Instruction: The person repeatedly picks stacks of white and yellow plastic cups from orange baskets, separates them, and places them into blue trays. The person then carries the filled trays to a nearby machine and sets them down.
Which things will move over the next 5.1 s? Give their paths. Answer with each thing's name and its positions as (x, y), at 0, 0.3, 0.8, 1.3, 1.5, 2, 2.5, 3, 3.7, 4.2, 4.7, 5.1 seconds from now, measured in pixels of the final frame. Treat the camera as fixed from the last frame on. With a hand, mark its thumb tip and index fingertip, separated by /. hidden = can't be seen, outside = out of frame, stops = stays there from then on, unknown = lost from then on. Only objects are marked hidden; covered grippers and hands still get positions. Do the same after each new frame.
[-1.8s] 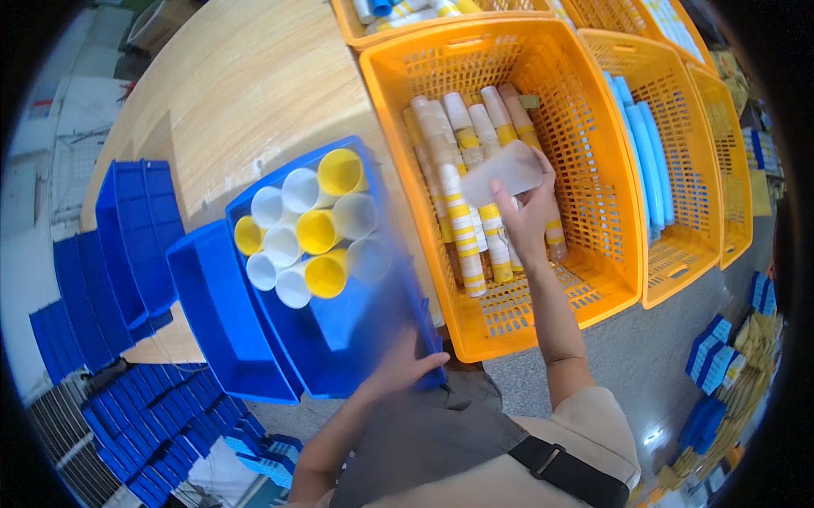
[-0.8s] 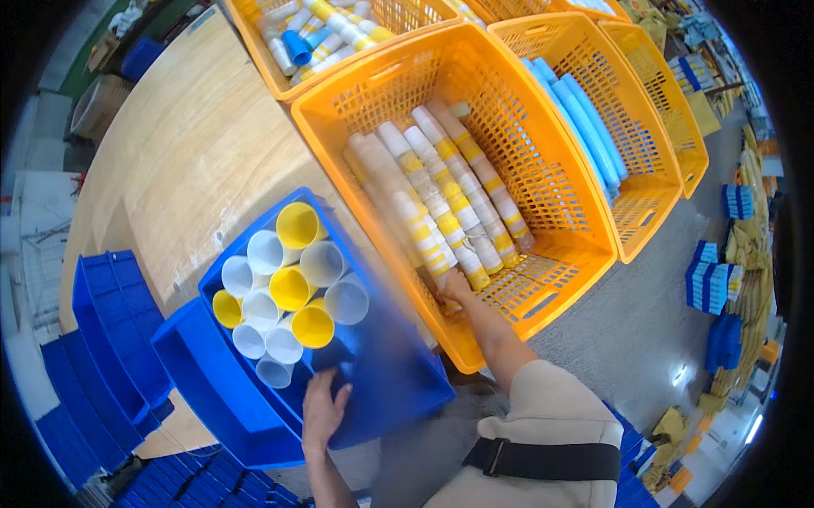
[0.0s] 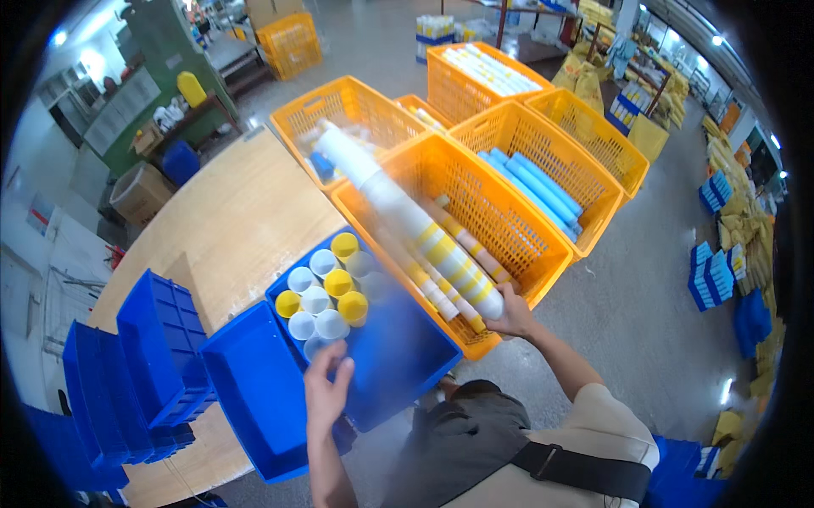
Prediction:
long stack of white and yellow cups: (410, 222) (325, 397) (343, 485) (402, 485) (397, 479) (396, 479) (395, 490) (405, 491) outside outside outside (404, 506)
white plastic cup: hidden hidden hidden hidden hidden (375, 353) (371, 329) stops
white plastic cup: hidden hidden hidden hidden hidden hidden hidden (382, 390) (392, 354) stops
white plastic cup: hidden hidden hidden hidden hidden hidden hidden hidden (369, 413) (365, 358) (353, 395) (353, 395)
white plastic cup: hidden hidden hidden hidden hidden hidden hidden hidden hidden (318, 443) (373, 388) (422, 357)
yellow plastic cup: hidden hidden hidden hidden hidden hidden hidden hidden hidden hidden (383, 424) (387, 403)
left hand: (349, 362)/(342, 344) (198, 329)/(208, 316) (290, 406)/(328, 389) (371, 403)/(396, 403) (356, 399)/(389, 393) (350, 393)/(382, 394) (346, 430)/(382, 420) (365, 423)/(399, 414) (347, 447)/(384, 433) (306, 467)/(341, 450) (352, 440)/(385, 427) (373, 440)/(398, 430)
right hand: (481, 320)/(494, 287) (446, 436)/(428, 397) (330, 356)/(325, 364) (357, 362)/(357, 375) (368, 350)/(361, 367) (366, 338)/(356, 355) (356, 377)/(350, 391) (404, 356)/(387, 374) (360, 397)/(353, 410) (351, 335)/(341, 348) (396, 397)/(366, 388) (432, 372)/(413, 346)

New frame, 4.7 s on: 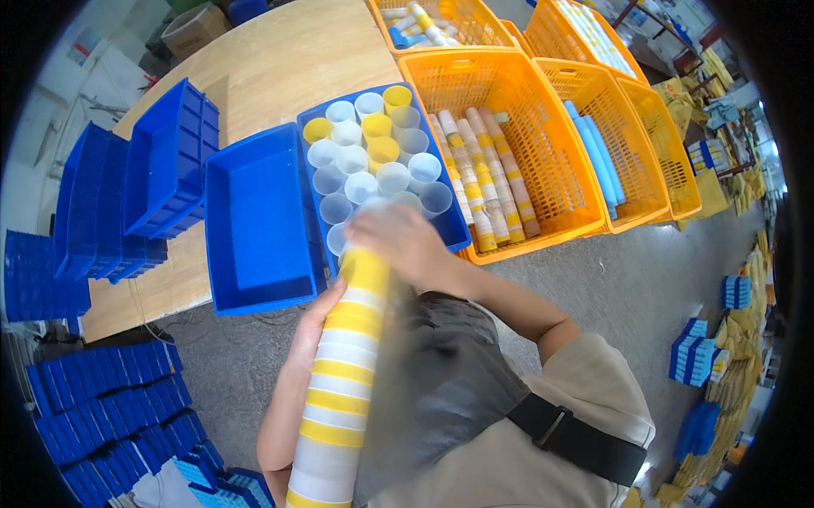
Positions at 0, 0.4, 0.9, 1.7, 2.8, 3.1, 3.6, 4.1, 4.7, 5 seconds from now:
long stack of white and yellow cups: (341, 378) (349, 370) (325, 374) (301, 393) (218, 330) (232, 261) (211, 318) hidden hidden hidden
white plastic cup: (371, 226) (432, 223) (442, 228) (442, 228) hidden hidden hidden hidden hidden hidden
yellow plastic cup: (365, 269) (377, 252) (400, 235) hidden hidden hidden hidden hidden hidden hidden
white plastic cup: hidden hidden (330, 262) (371, 253) hidden hidden hidden hidden hidden hidden
yellow plastic cup: hidden hidden (329, 311) (344, 216) hidden hidden hidden hidden hidden hidden
left hand: (325, 272)/(365, 276) (346, 285)/(376, 289) (309, 306)/(341, 298) (270, 332)/(316, 312) (210, 269)/(233, 263) (224, 265)/(241, 252) (253, 429)/(257, 421) outside outside outside
right hand: (389, 252)/(364, 222) (433, 248)/(428, 208) (393, 260)/(380, 215) (342, 244)/(331, 204) (305, 237)/(309, 225) (271, 221)/(278, 214) (179, 349)/(162, 334) outside outside outside

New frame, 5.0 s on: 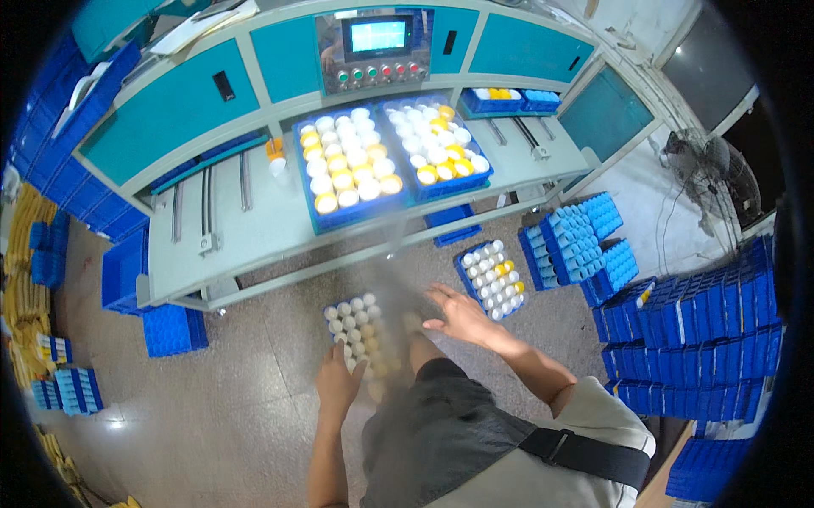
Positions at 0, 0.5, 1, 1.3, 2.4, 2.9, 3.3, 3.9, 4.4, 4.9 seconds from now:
bunch of yellow and white cups: (354, 182) (352, 184) (353, 169) (371, 214) (371, 361) stops
bunch of mostly white cups: (338, 136) (338, 136) (338, 136) (338, 136) (338, 136) (338, 136) (338, 136) (338, 150) (347, 145) (379, 312)
left hand: (363, 361)/(340, 339) (345, 197)/(338, 172) (348, 184)/(343, 162) (368, 231)/(363, 211) (364, 376)/(360, 356) (367, 366)/(355, 350) (341, 228)/(327, 213) (327, 158)/(324, 143) (341, 156)/(337, 139) (382, 321)/(375, 306)
right hand: (428, 323)/(429, 286) (370, 201)/(362, 172) (375, 181)/(367, 157) (409, 228)/(394, 194) (389, 375)/(377, 353) (390, 362)/(384, 342) (362, 238)/(362, 214) (352, 159)/(344, 142) (378, 155)/(364, 128) (410, 315)/(396, 288)

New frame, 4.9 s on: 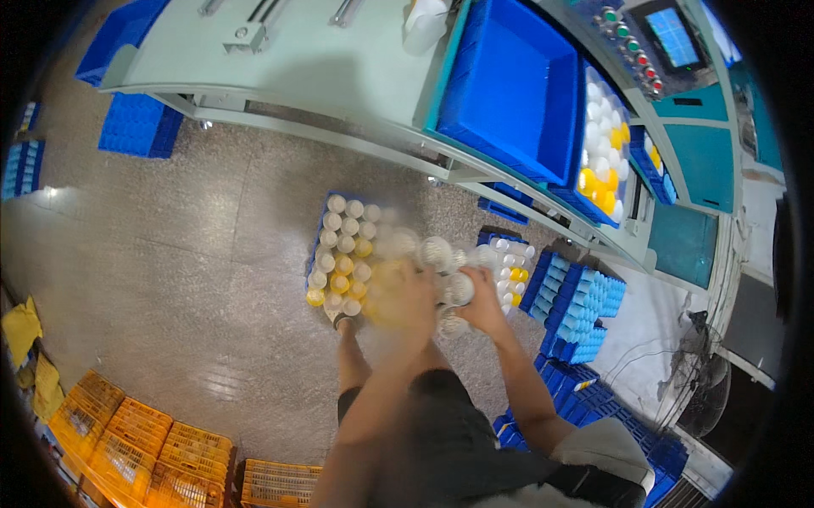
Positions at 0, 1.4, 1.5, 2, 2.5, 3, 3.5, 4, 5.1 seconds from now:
bunch of mostly white cups: (426, 282) (360, 230) stops
blue tray of mostly white cups: (603, 146) (603, 146) (601, 148) (591, 150) (565, 260) (456, 321) (436, 285) (446, 268) (446, 268)
blue plastic tray: (511, 91) (511, 91) (511, 91) (511, 91) (511, 91) (511, 91) (511, 91) (511, 91) (357, 499)
left hand: (424, 296)/(426, 271) (352, 315)/(341, 306) (338, 321)/(327, 315) (367, 316)/(354, 306) (528, 316)/(505, 285) (424, 367)/(412, 361) (410, 315)/(399, 309) (466, 210)/(454, 198) (377, 502)/(377, 499)
right hand: (456, 306)/(463, 267) (535, 198)/(528, 192) (568, 194)/(560, 192) (618, 212)/(600, 209) (552, 320)/(544, 312) (472, 362)/(469, 361) (433, 330)/(431, 329) (473, 372)/(470, 373) (477, 310)/(483, 311)

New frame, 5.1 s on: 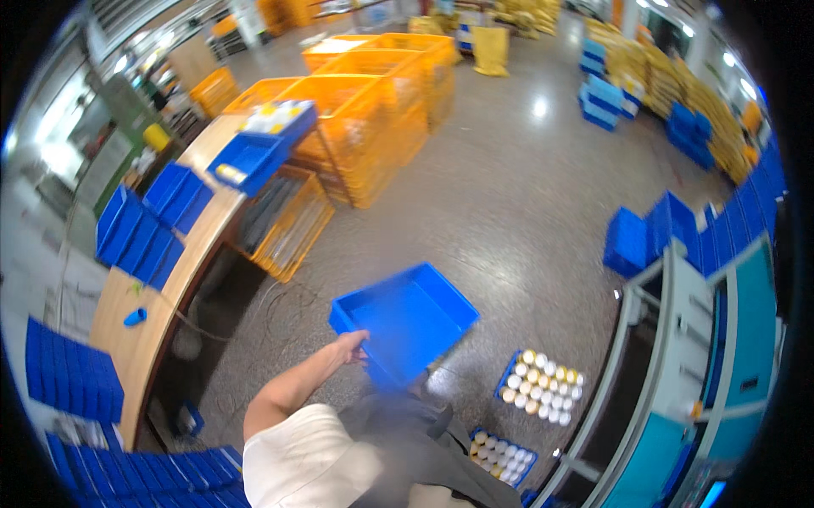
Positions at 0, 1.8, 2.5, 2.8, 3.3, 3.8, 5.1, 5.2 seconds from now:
blue tray of white and yellow cups: (280, 123) (318, 131) (228, 239) (206, 330) (197, 381) (182, 372) (258, 405) (260, 404)
blue plastic tray: (404, 324) (158, 174) (158, 174) (158, 174) (158, 174) (158, 174) hidden hidden
green air blow gun: hidden hidden hidden (119, 278) (131, 286) (94, 291) (165, 369) (163, 371)
left hand: (373, 338)/(373, 340) (252, 177)/(249, 165) (223, 287)/(223, 293) (256, 393)/(257, 400) (222, 394)/(222, 405) (206, 383)/(207, 393) (303, 394)/(327, 399) (302, 390)/(324, 393)
right hand: (507, 475)/(502, 481) (345, 126)/(348, 131) (252, 190)/(254, 193) (178, 290)/(181, 288) (152, 293)/(154, 290) (120, 308)/(126, 309) (210, 363)/(209, 367) (208, 367)/(208, 369)

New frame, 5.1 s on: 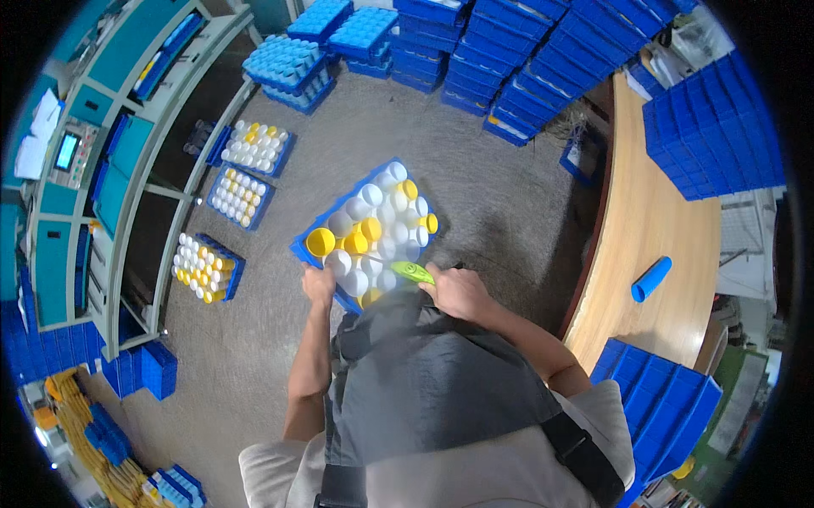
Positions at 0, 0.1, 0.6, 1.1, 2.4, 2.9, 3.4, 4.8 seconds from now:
blue tray of white and yellow cups: (369, 237) (367, 239) (378, 237) (376, 237) (341, 249) (292, 244) (244, 233) (138, 234)
green air blow gun: (412, 272) (427, 264) (498, 189) (481, 234) (441, 222) (333, 190) (218, 215) (108, 143)
left hand: (328, 264)/(304, 264) (328, 270)/(308, 270) (332, 287)/(323, 286) (335, 279)/(322, 280) (313, 308)/(308, 311) (268, 307)/(270, 306) (224, 289)/(229, 289) (134, 275)/(138, 277)
right hand: (424, 284)/(436, 275) (434, 276)/(444, 269) (484, 198)/(491, 188) (460, 234)/(462, 216) (447, 218)/(454, 207) (381, 194)/(395, 189) (290, 221)/(307, 209) (159, 143)/(169, 134)

